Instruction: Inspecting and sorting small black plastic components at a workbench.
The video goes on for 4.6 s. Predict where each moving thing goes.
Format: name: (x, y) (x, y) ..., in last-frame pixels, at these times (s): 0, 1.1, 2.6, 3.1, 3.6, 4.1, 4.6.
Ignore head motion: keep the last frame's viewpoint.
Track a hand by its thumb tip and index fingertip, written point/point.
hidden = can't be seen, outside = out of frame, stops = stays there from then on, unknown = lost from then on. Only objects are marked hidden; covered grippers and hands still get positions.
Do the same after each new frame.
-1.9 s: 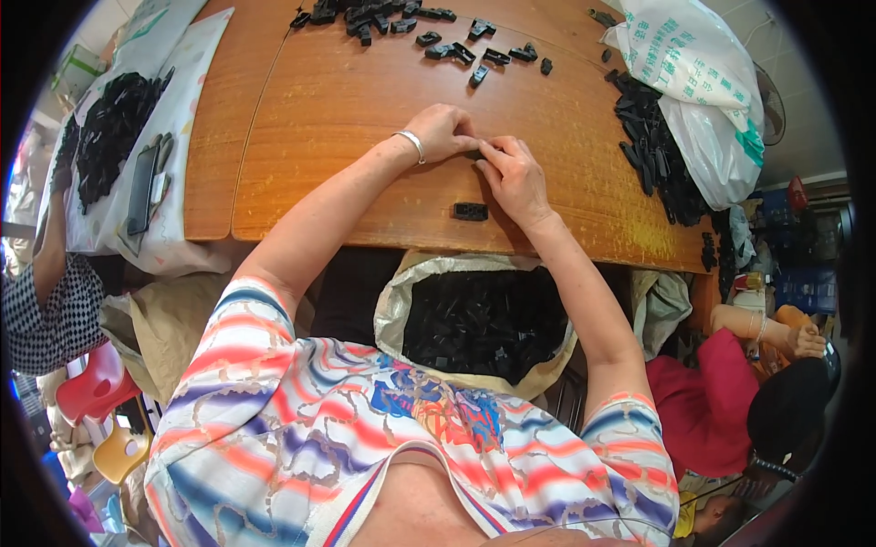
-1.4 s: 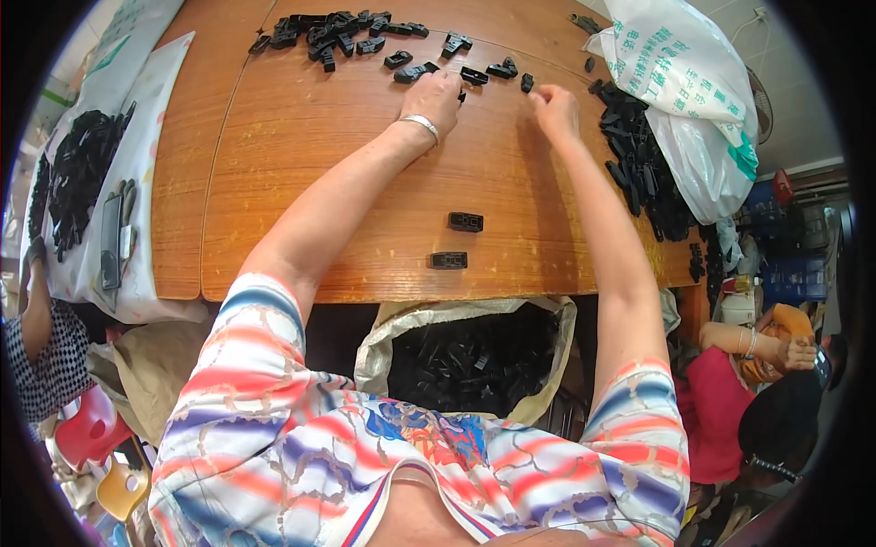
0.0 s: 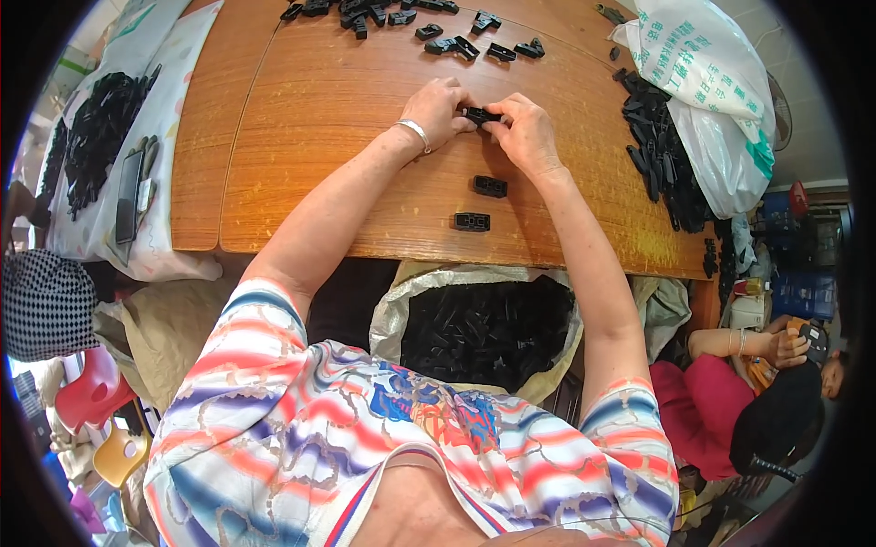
black plastic component: (535, 48) hidden (530, 144) (540, 165) stops
black plastic component: (524, 51) hidden (523, 155) (512, 191) (498, 210) (482, 199) (474, 197)
black plastic component: (465, 48) hidden (451, 118) (446, 138) (461, 191) (461, 185) (460, 180)
black plastic component: (439, 46) hidden (449, 90) (442, 94) stops
black plastic component: (428, 31) hidden (434, 73) stops
left hand: (469, 122)/(468, 107) (465, 331)/(492, 307) (451, 128)/(460, 91) (434, 146)/(429, 136) (451, 191)/(456, 170) (447, 173)/(460, 161) (452, 187)/(455, 170)
right hand: (487, 124)/(487, 110) (503, 308)/(501, 293) (520, 155)/(522, 139) (495, 176)/(505, 172) (500, 202)/(506, 189) (483, 193)/(485, 174) (477, 190)/(471, 173)

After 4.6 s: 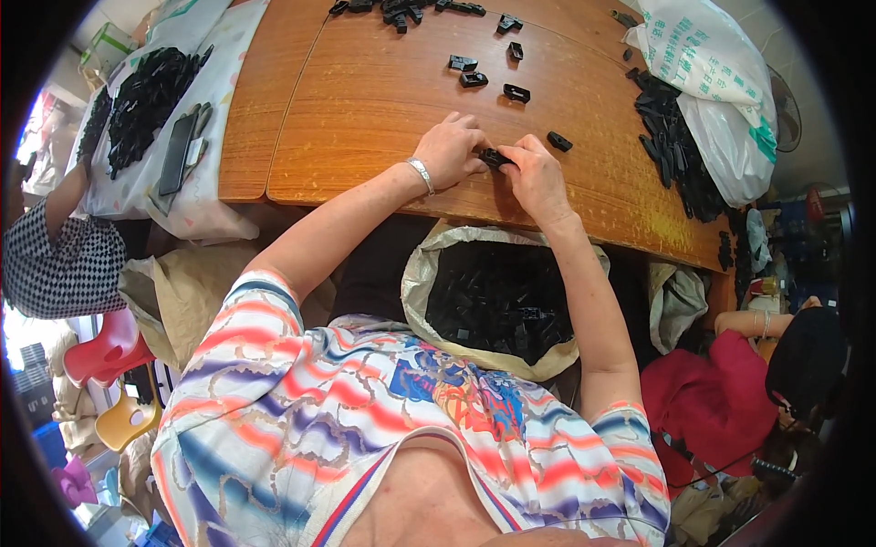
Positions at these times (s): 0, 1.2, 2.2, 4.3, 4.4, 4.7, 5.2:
black plastic component: (558, 141) (558, 141) (528, 164) hidden hidden hidden hidden
black plastic component: (474, 79) (475, 79) (495, 143) (520, 156) stops
left hand: (480, 164)/(482, 149) (474, 83)/(464, 70) (484, 146)/(486, 128) (475, 24)/(474, 7) (475, 28)/(475, 12) (457, 51)/(464, 40) (493, 27)/(498, 11)
right hand: (502, 165)/(497, 150) (527, 259)/(530, 244) (509, 162)/(536, 162) (524, 186)/(529, 166) (524, 185)/(528, 165) stops

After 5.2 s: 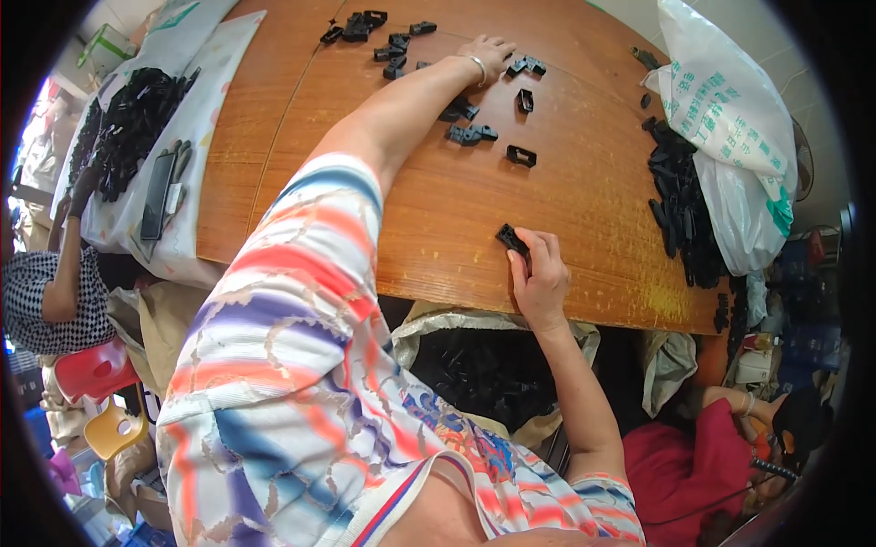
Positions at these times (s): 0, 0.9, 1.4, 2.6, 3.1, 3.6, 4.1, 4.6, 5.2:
black plastic component: (512, 241) (499, 282) (487, 281) (487, 281) (487, 281) (487, 281) (487, 281) (497, 267) (481, 275)
black plastic component: (526, 100) (526, 100) (507, 143) hidden hidden hidden hidden hidden hidden
left hand: (505, 63)/(512, 44) (465, 141)/(468, 133) (453, 159)/(453, 138) (469, 236)/(466, 217) (465, 250)/(469, 225) (460, 261)/(464, 236) (491, 317)/(497, 296) (488, 131)/(471, 115) (477, 158)/(474, 146)
right hand: (515, 252)/(521, 232) (503, 257)/(510, 241) (513, 139)/(508, 134) (476, 255)/(484, 235) (479, 254)/(489, 239) (468, 263)/(479, 248) (481, 322)/(500, 312) (512, 265)/(520, 256) (483, 275)/(491, 259)

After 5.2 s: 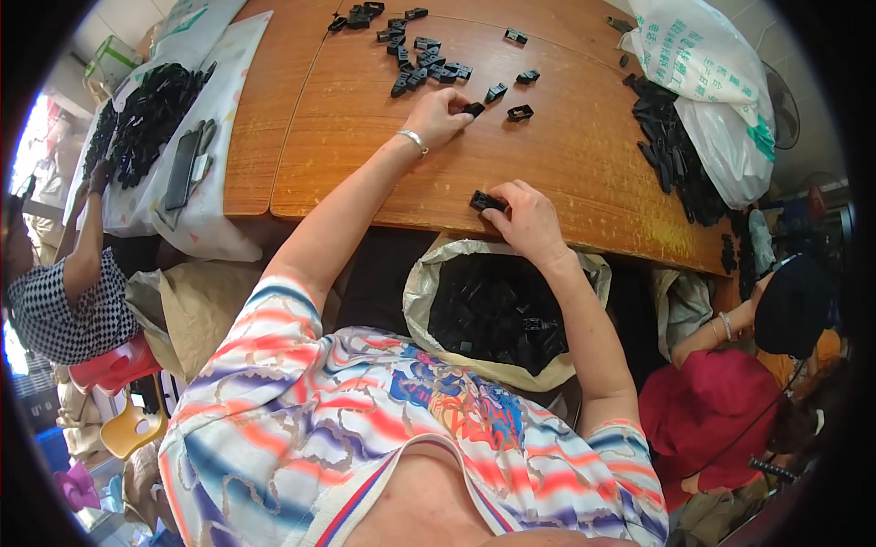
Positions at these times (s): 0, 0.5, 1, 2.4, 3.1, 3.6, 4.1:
black plastic component: (519, 112) (519, 112) (519, 112) (509, 180) (519, 284) hidden hidden
left hand: (471, 115)/(467, 107) (505, 136)/(505, 127) (527, 140)/(519, 139) (508, 188)/(507, 167) (420, 97)/(420, 68) (401, 66)/(394, 38) (391, 47)/(389, 43)
right hand: (489, 214)/(494, 199) (522, 173)/(526, 153) (523, 158)/(530, 142) (516, 190)/(516, 169) (518, 296)/(522, 278) (519, 324)/(522, 301) (553, 209)/(555, 207)

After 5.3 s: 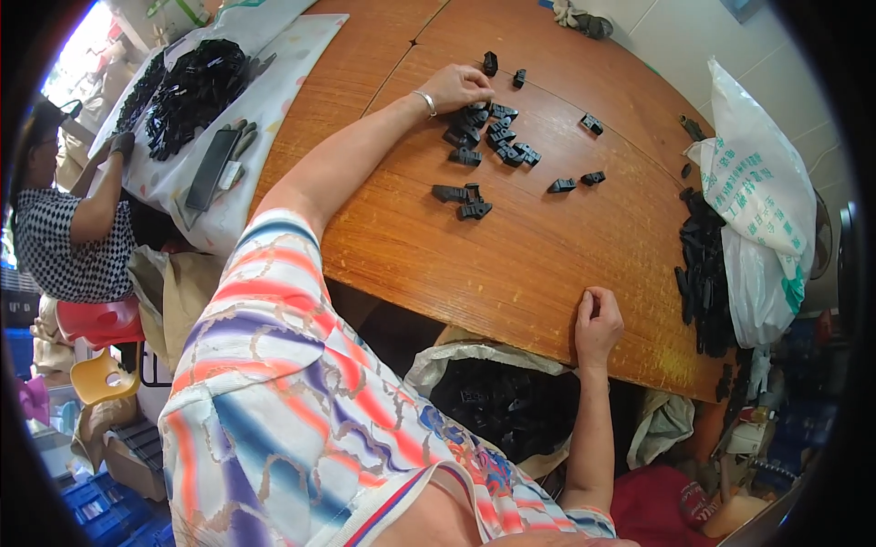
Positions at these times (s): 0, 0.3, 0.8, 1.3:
black plastic component: (490, 63) (499, 74) (513, 93) (500, 112)
left hand: (491, 94)/(487, 92) (504, 59)/(494, 39) (520, 109)/(527, 93) (519, 94)/(521, 88)

